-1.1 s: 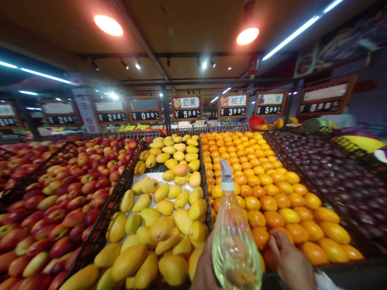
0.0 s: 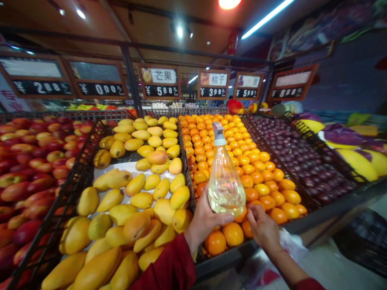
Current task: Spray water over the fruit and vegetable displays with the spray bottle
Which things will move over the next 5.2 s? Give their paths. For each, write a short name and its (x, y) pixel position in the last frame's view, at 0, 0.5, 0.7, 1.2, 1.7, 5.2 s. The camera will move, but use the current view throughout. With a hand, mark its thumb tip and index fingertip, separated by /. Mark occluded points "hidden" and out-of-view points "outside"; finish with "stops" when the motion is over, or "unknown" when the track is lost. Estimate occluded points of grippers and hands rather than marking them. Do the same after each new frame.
left hand: (235, 219)/(223, 183) (231, 222)/(221, 185) (232, 223)/(223, 187) (230, 218)/(222, 186) (229, 216)/(221, 184) (222, 213)/(208, 179)
right hand: (249, 209)/(248, 208) (249, 208)/(247, 207) (249, 209)/(246, 208) (245, 201)/(247, 202) (230, 146)/(223, 144) (220, 140)/(220, 141)

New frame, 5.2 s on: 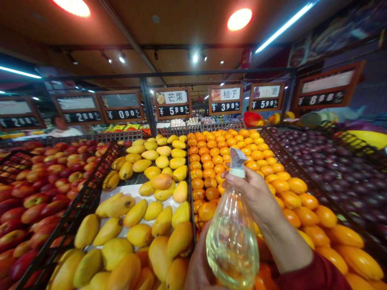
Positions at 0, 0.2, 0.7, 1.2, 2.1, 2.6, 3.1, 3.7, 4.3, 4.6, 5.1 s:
clear yellowish spray bottle: (233, 226) (233, 219) (234, 213) (234, 213) (234, 225) (234, 222) (234, 221) (234, 221) (234, 221) (235, 221) (236, 223)
left hand: outside/(213, 223) outside/(222, 221) (228, 284)/(220, 221) (228, 285)/(217, 217) outside/(219, 225) outside/(218, 221) outside/(223, 225) outside/(226, 223) (235, 289)/(227, 225) (236, 289)/(229, 225) outside/(223, 227)
right hand: (225, 174)/(227, 172) (230, 170)/(233, 168) (234, 166)/(237, 166) (233, 166)/(237, 166) (215, 184)/(218, 175) (221, 178)/(224, 173) (223, 175)/(227, 170) (224, 173)/(228, 169) (224, 174)/(227, 169) (222, 176)/(226, 171) (224, 178)/(228, 173)

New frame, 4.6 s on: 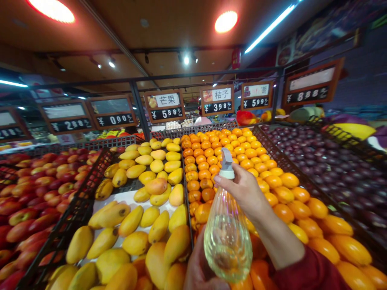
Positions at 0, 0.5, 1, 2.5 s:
left hand: outside/(223, 226) outside/(218, 228) stops

